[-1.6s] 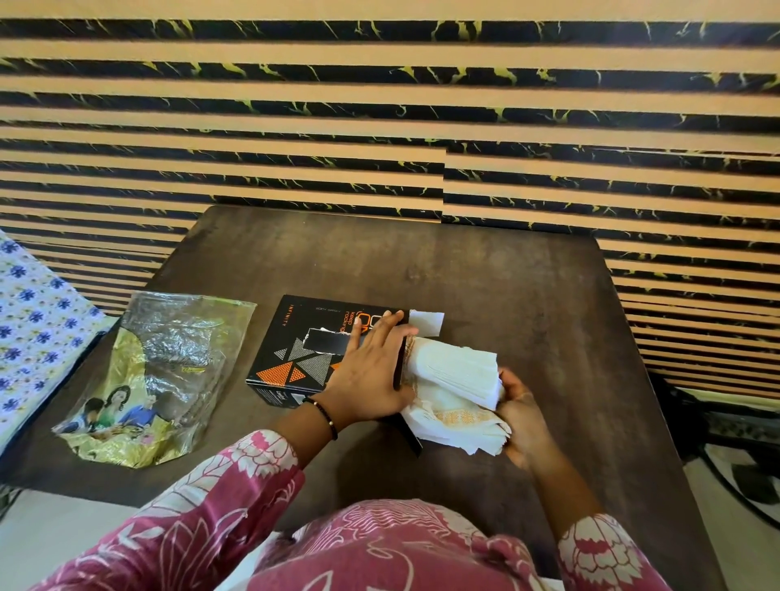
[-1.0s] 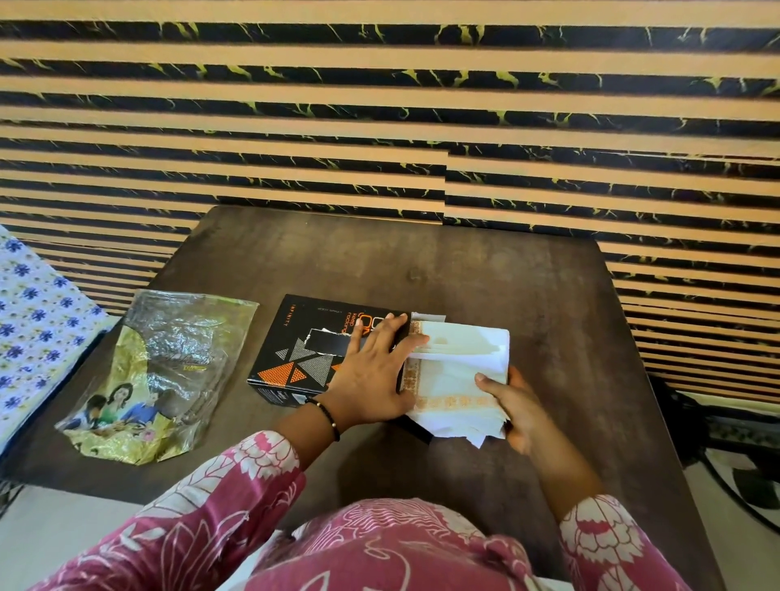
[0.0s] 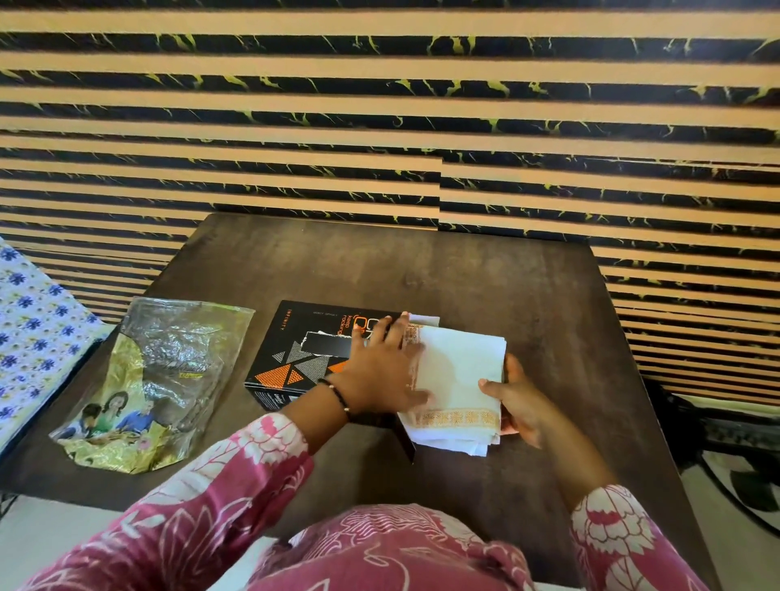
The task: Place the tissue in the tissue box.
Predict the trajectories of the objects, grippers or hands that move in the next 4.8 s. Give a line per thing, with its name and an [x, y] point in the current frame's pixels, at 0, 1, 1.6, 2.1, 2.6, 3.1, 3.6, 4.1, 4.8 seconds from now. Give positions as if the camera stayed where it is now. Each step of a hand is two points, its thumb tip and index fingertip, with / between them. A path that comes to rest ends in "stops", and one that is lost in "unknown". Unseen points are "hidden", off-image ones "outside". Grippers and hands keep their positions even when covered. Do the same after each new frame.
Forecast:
stack of white tissues: [453, 386] [440, 394] [429, 386] [425, 386] [423, 389] [426, 363] [427, 366] [423, 396] [404, 391]
black and orange tissue box: [322, 357] [322, 368] stops
left hand: [427, 392]/[421, 336] [359, 340]/[331, 305] [358, 339]/[331, 304] [357, 341]/[330, 306] [357, 341]/[326, 307] [344, 346]/[327, 308] [347, 350]/[331, 308] [351, 346]/[331, 307] [353, 349]/[331, 307]
right hand: [480, 384]/[487, 355] [458, 345]/[464, 380] [448, 370]/[454, 360] [446, 385]/[453, 377] [442, 397]/[447, 397] [387, 415]/[377, 408] [387, 432]/[368, 431] [444, 409]/[436, 401] [412, 423]/[387, 412]

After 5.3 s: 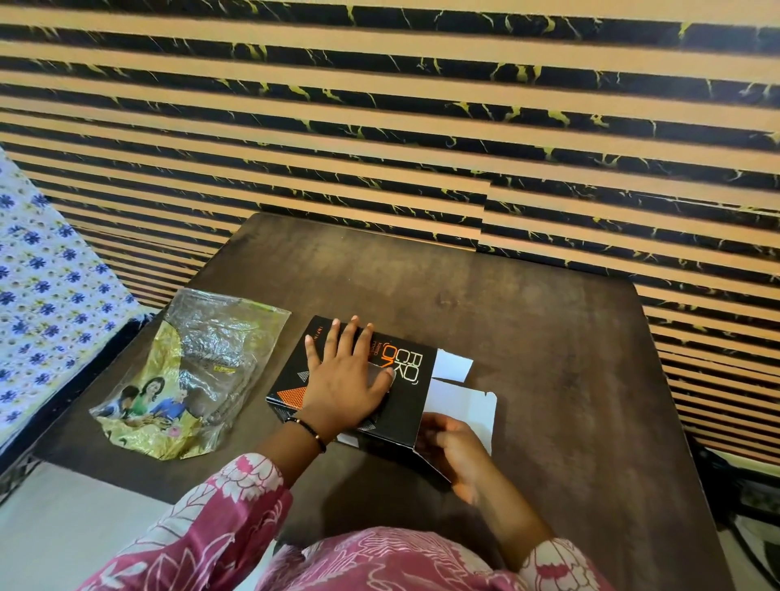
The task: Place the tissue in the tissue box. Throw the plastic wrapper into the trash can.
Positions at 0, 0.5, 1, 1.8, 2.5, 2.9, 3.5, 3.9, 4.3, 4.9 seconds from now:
black and orange tissue box: [356, 384] [354, 387] [359, 379] [357, 385] [354, 388] [348, 385] [359, 377] [384, 310] [409, 252] [417, 237]
left hand: [392, 364]/[370, 318] [418, 449]/[411, 349] [442, 431]/[450, 375] [440, 426]/[439, 365] [399, 364]/[409, 345] [400, 364]/[412, 347] [317, 382]/[321, 344] [358, 308]/[356, 284] [388, 246]/[384, 230] [396, 231]/[392, 213]
right hand: [429, 443]/[407, 424] [462, 407]/[480, 366] [452, 437]/[441, 401] [442, 420]/[449, 375] [418, 423]/[433, 379] [408, 426]/[430, 383] [368, 396]/[397, 373] [399, 316]/[423, 302] [422, 253]/[442, 238] [432, 237]/[445, 222]

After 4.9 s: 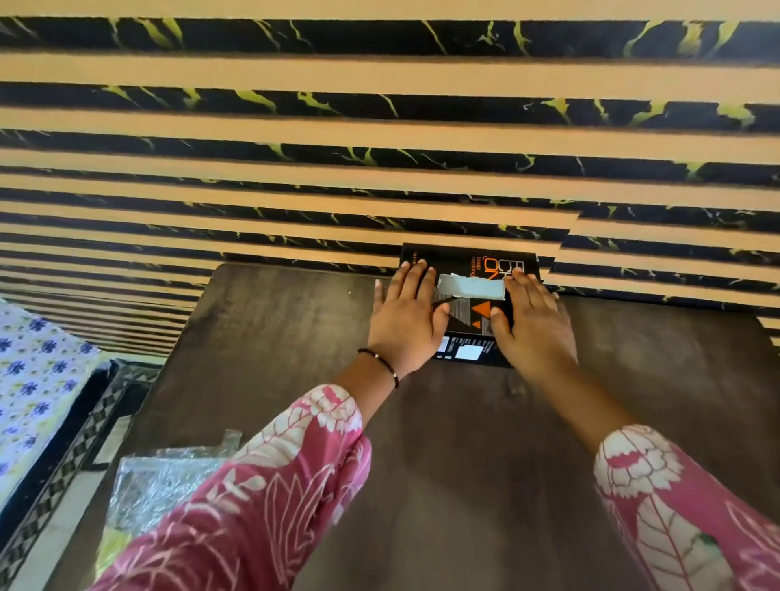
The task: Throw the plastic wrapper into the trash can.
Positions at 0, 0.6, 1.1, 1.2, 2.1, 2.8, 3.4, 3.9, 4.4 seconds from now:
clear and yellow plastic wrapper: [156, 497] [156, 497] [309, 491] [351, 477] [418, 473] [408, 534] [410, 546] [412, 579] outside
left hand: [441, 303]/[427, 268] outside/[314, 559] outside/[370, 544] outside/[411, 532] outside/[386, 583] outside outside outside outside
right hand: [495, 306]/[508, 274] outside/[402, 574] outside/[429, 585] outside/[437, 570] outside outside outside outside outside

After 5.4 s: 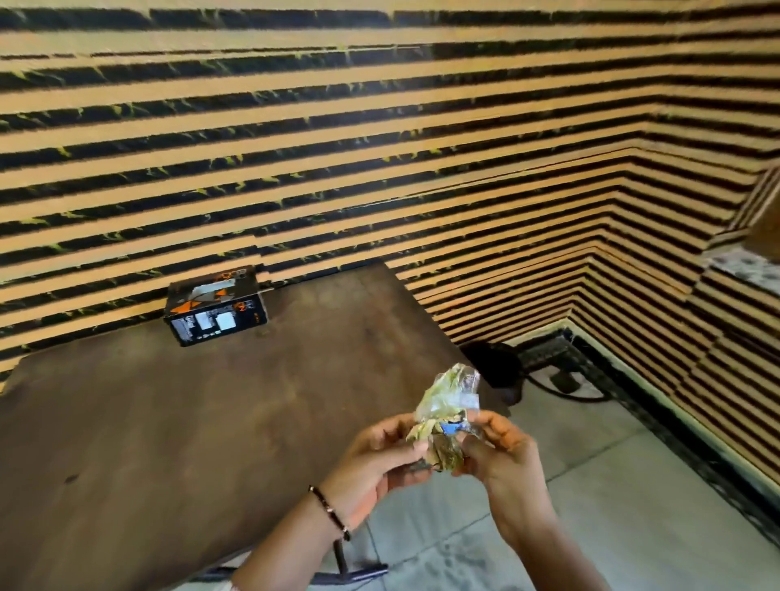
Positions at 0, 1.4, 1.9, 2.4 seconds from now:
clear and yellow plastic wrapper: [445, 418] [593, 304] [594, 288] [537, 310]
left hand: [428, 458]/[436, 432] [588, 311]/[588, 309] [562, 307]/[552, 304] [509, 336]/[497, 335]
right hand: [457, 438]/[458, 426] [606, 315]/[606, 306] [603, 293]/[604, 285] [541, 310]/[542, 305]

